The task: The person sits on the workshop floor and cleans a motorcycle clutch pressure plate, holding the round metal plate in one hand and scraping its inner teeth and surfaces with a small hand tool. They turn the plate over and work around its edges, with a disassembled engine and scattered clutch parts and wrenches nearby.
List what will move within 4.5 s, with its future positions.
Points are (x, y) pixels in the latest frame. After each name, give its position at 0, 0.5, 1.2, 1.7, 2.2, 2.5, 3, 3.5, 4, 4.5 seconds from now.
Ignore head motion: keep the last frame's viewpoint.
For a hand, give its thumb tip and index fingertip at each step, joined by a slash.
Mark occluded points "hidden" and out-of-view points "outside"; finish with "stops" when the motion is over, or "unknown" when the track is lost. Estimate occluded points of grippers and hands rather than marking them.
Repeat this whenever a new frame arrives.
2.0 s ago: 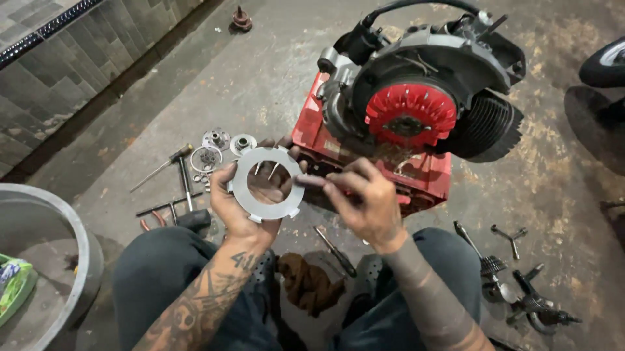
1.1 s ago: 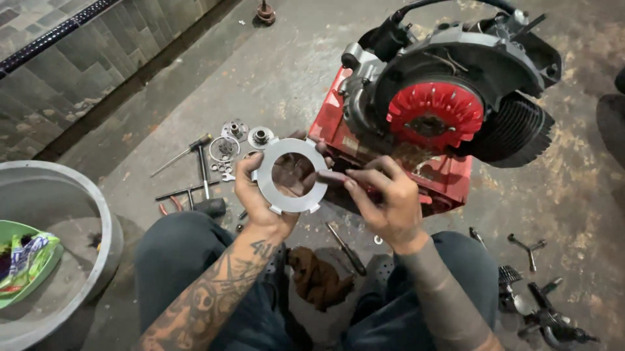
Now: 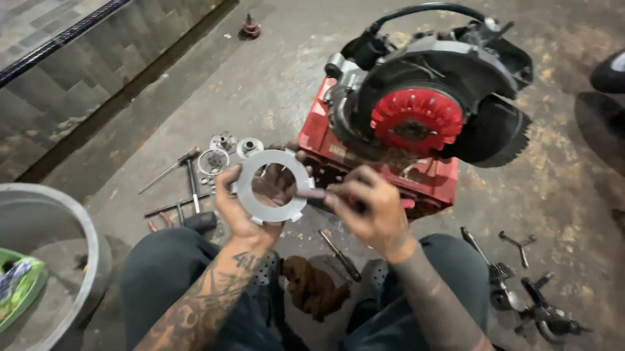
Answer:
round metal clutch plate: (273, 185) (268, 187) (283, 195) (300, 211) (308, 208) (309, 207) (308, 203) (305, 205) stops
small pink-handled brush: (335, 197) (312, 220) (312, 210) (317, 205) (325, 195) (325, 190) (330, 189) (320, 198) stops
left hand: (234, 167)/(283, 146) (230, 166)/(276, 143) (251, 169)/(295, 161) (280, 180)/(315, 177) (284, 178)/(310, 179) (283, 178)/(310, 178) (283, 176)/(314, 174) stops
right hand: (328, 200)/(332, 188) (308, 226)/(309, 215) (305, 217)/(309, 206) (309, 208)/(312, 195) (317, 192)/(320, 184) (319, 188)/(322, 180) (322, 187)/(327, 180) (313, 197)/(318, 189) (313, 196)/(318, 188) (312, 200)/(314, 196)

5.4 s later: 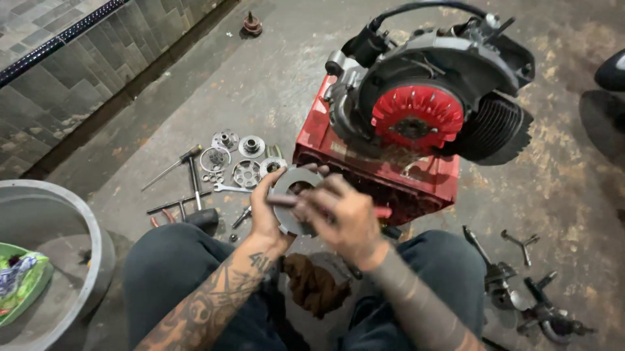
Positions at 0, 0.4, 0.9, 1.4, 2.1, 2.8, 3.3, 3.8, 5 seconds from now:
round metal clutch plate: (298, 201) (293, 198) (285, 193) (287, 190) (264, 180) (249, 172) (244, 173) (253, 175) (264, 180)
small pink-handled brush: (308, 204) (313, 202) (309, 208) (300, 218) (301, 220) (319, 199) (325, 193) (318, 194) (323, 195)
left hand: (278, 170)/(313, 166) (269, 165)/(306, 160) (259, 161)/(299, 153) (260, 162)/(297, 154) (224, 154)/(258, 142) (204, 153)/(236, 135) (196, 153)/(233, 136) (209, 156)/(246, 139) (228, 153)/(264, 143)
right hand: (302, 206)/(304, 193) (307, 207)/(310, 194) (301, 212)/(302, 197) (292, 223)/(296, 211) (292, 222)/(295, 208) (311, 197)/(316, 190) (319, 193)/(323, 183) (315, 194)/(316, 183) (318, 195)/(319, 186)

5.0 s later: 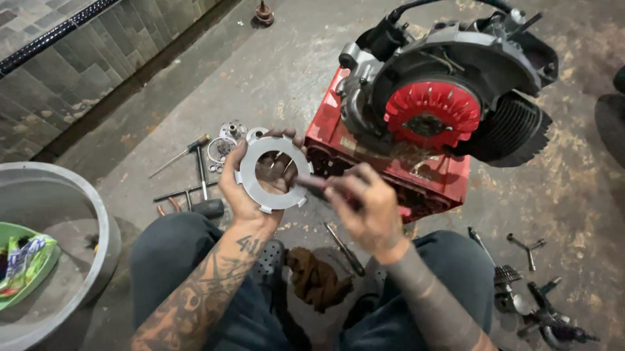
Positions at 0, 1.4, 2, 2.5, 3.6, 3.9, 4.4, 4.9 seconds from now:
round metal clutch plate: (274, 173) (273, 172) (274, 173) (275, 174) (288, 180) (297, 185) (300, 191) (306, 197)
small pink-handled brush: (334, 190) (333, 191) (334, 192) (321, 205) (337, 191) (339, 186) stops
left hand: (239, 144)/(275, 135) (235, 144)/(271, 135) (238, 145)/(274, 136) (238, 141)/(276, 133) (257, 141)/(308, 137) (274, 144)/(321, 149) (278, 143)/(324, 153) (289, 149)/(331, 157)
right hand: (329, 190)/(330, 181) (325, 193)/(326, 182) (324, 195)/(328, 189) (318, 212)/(319, 201) (334, 195)/(336, 183) (336, 190)/(339, 176) stops

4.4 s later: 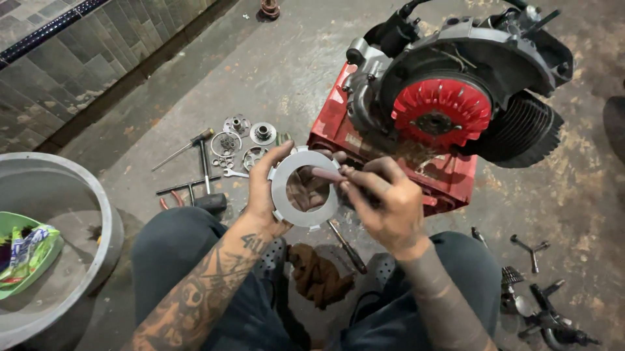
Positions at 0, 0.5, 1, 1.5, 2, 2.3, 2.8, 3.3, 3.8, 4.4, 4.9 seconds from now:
round metal clutch plate: (307, 188) (312, 194) (322, 202) (322, 201) (308, 183) (299, 177) (280, 168) (282, 169) (299, 174) (333, 187) (298, 158)
small pink-handled brush: (349, 182) (349, 184) (347, 187) (329, 203) (323, 211) (334, 201) (342, 190) (347, 184) (358, 163) (357, 215) (350, 220)
left hand: (285, 139)/(332, 150) (296, 145)/(338, 154) (315, 159)/(347, 168) (310, 157)/(344, 166) (285, 143)/(322, 144) (269, 140)/(307, 137) (239, 140)/(274, 126) (240, 140)/(286, 125) (260, 143)/(305, 129) (301, 141)/(348, 142) (259, 147)/(287, 100)
right hand: (347, 185)/(351, 173) (347, 186)/(350, 175) (341, 190)/(345, 178) (325, 207)/(326, 192) (317, 216)/(319, 203) (329, 203)/(329, 190) (336, 190)/(338, 179) (340, 186)/(344, 175) (362, 165)/(357, 160) (350, 217)/(350, 203) (353, 224)/(349, 215)

